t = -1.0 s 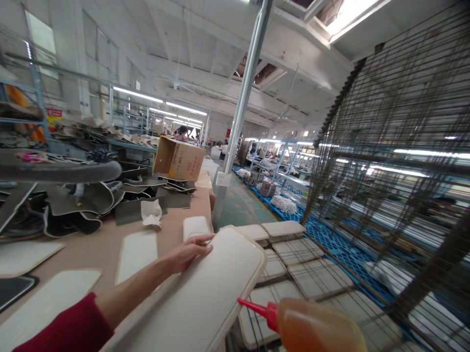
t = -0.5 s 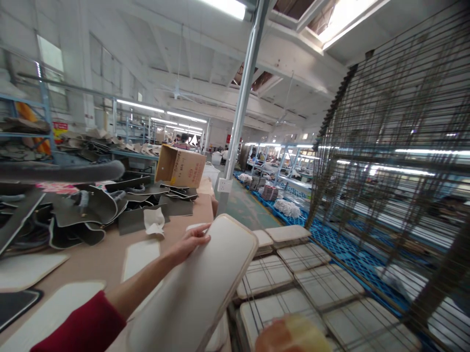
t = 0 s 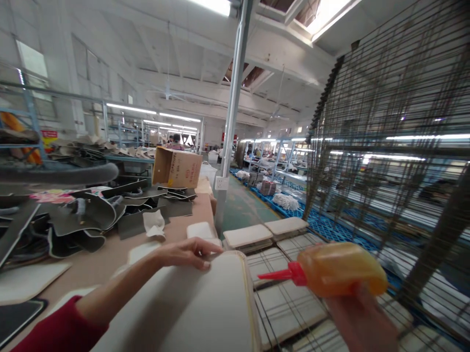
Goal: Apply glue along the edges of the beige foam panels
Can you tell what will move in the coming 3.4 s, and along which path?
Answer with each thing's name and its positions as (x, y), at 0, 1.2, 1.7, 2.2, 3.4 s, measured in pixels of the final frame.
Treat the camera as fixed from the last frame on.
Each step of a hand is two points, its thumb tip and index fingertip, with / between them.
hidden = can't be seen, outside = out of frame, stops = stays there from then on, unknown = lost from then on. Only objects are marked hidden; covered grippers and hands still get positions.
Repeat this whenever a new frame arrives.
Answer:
amber glue bottle with red nozzle: (336, 270) (318, 271) (322, 289) (341, 296) (351, 278)
beige foam panel: (192, 311) (180, 323) (179, 319) (181, 306) (216, 274)
left hand: (212, 272)/(226, 260) (211, 283)/(228, 278) (210, 273)/(226, 269) (205, 260)/(218, 253) (211, 243)/(210, 231)
right hand: (352, 276)/(341, 254) (327, 274)/(332, 248) (332, 296)/(324, 282) (345, 309)/(343, 288) (359, 286)/(356, 266)

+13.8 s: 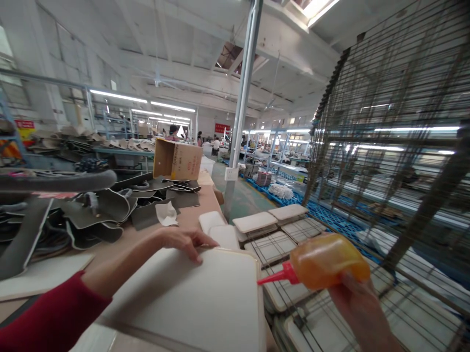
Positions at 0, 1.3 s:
amber glue bottle with red nozzle: (325, 262) (328, 272)
beige foam panel: (192, 301) (198, 286)
left hand: (202, 270)/(221, 259) (203, 258)/(222, 251)
right hand: (338, 264)/(339, 239) (334, 278)/(329, 264)

